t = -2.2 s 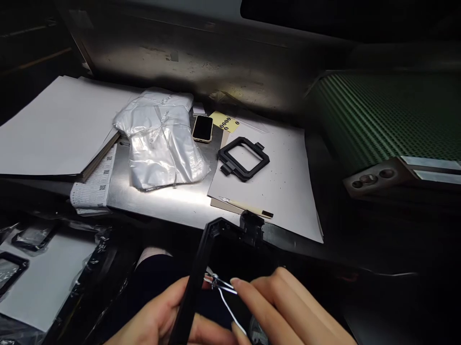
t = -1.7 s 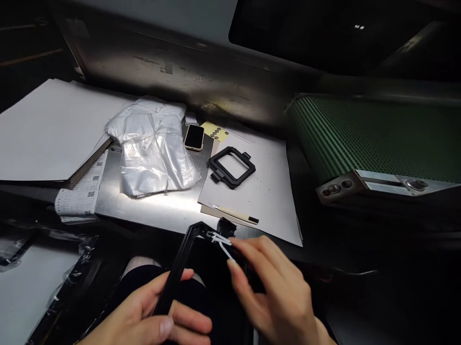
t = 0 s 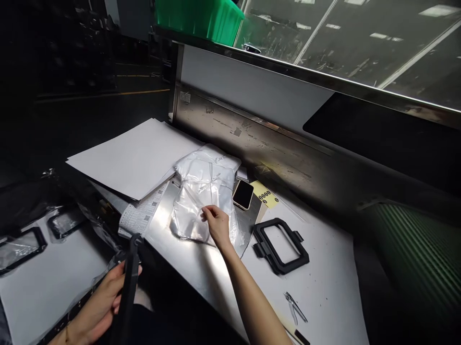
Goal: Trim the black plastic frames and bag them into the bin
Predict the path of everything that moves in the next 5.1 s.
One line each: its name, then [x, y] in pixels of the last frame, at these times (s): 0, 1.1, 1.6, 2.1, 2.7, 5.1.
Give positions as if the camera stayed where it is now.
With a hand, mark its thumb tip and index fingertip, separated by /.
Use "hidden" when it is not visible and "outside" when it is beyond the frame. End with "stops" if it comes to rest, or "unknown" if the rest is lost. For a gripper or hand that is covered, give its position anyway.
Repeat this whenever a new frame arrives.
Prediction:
black plastic frame: [130, 292] outside outside outside outside hidden
black plastic frame: [280, 245] [280, 245] [280, 245] [280, 245] hidden [268, 251]
clear plastic bag: [202, 203] [168, 288] [106, 306] outside [20, 302] hidden
left hand: [147, 261]/[146, 262] [114, 321]/[124, 278] [60, 323]/[48, 343] [16, 330]/outside [22, 286]/[40, 294] unknown
right hand: [200, 209]/[199, 208] [195, 258]/[188, 271] outside unknown

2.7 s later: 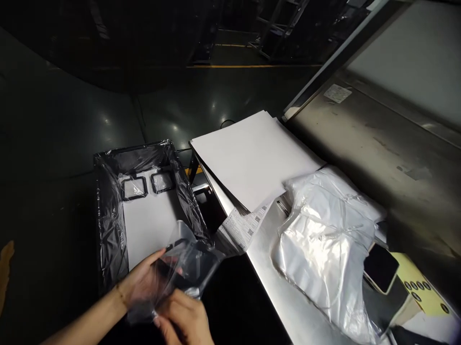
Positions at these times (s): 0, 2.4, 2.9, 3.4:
black plastic frame: [158, 287] hidden outside hidden
right hand: [160, 322]/[152, 325] outside outside outside

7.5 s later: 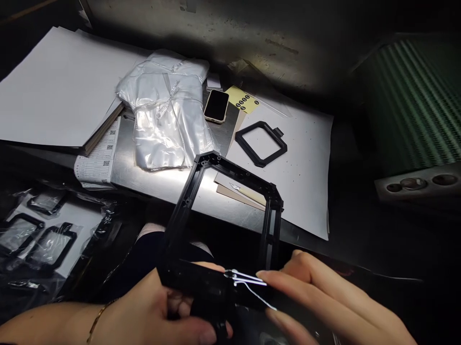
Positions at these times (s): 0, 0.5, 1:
left hand: [217, 333]/[231, 294] [222, 334]/[231, 308] [214, 330]/[227, 277]

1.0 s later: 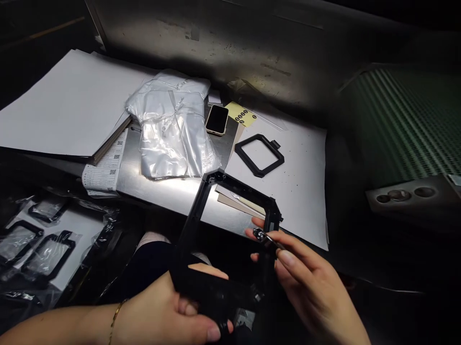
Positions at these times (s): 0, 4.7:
black plastic frame: [227, 244] [244, 288]
metal nail clippers: [268, 239] [237, 293]
left hand: [220, 335]/[230, 284] outside/[222, 295]
right hand: [282, 252]/[271, 235] [268, 304]/[248, 291]

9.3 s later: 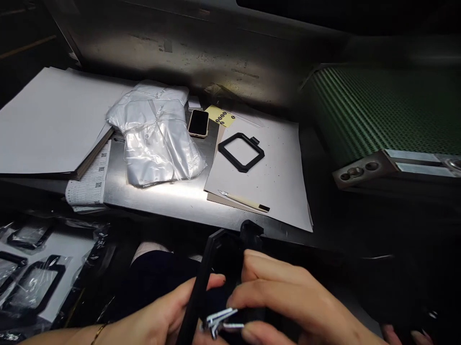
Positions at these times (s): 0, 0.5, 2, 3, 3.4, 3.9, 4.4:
black plastic frame: [227, 292] [198, 249] [206, 272] [205, 280] [202, 278] [202, 280] [199, 276]
metal nail clippers: [222, 320] [248, 191] [242, 191] stops
cream-handled craft knife: [245, 201] [245, 201] [255, 275] [253, 283] [258, 284] [256, 283] [258, 278]
left hand: outside/[224, 277] [173, 277]/[194, 238] [189, 256]/[184, 268] [179, 268]/[188, 255] [187, 262]/[188, 274] [179, 263]/[183, 270] [184, 260]/[180, 273]
right hand: [249, 313]/[231, 315] [248, 193]/[248, 190] [244, 273]/[229, 249] [256, 283]/[228, 260] [262, 279]/[234, 258] [249, 277]/[223, 256] [251, 274]/[222, 254]

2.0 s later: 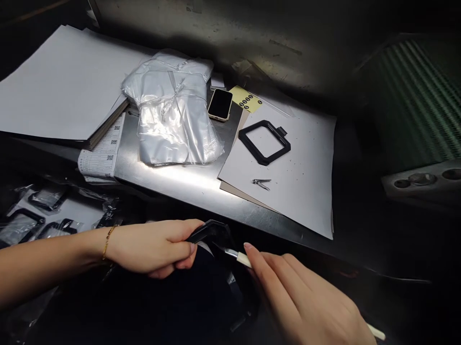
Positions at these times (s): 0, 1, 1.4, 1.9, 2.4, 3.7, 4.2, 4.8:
black plastic frame: [220, 264] [215, 270] [214, 269] [212, 270] [212, 267] [209, 263] [208, 263] [209, 268]
cream-handled craft knife: [288, 282] [278, 288] [284, 290] [281, 288] [281, 281] [270, 206] [271, 213] [271, 213]
left hand: [202, 244]/[194, 255] [189, 253]/[197, 241] [198, 250]/[198, 261] [188, 248]/[192, 256] [196, 246]/[190, 260] [192, 237]/[185, 247] [196, 239]/[201, 241] [194, 242]/[193, 250]
right hand: [265, 272]/[248, 243] [278, 286]/[244, 254] [286, 284]/[252, 254] [270, 277]/[238, 249] [271, 274]/[237, 246] [263, 205]/[259, 194] [217, 228]/[211, 227] [255, 249]/[245, 259]

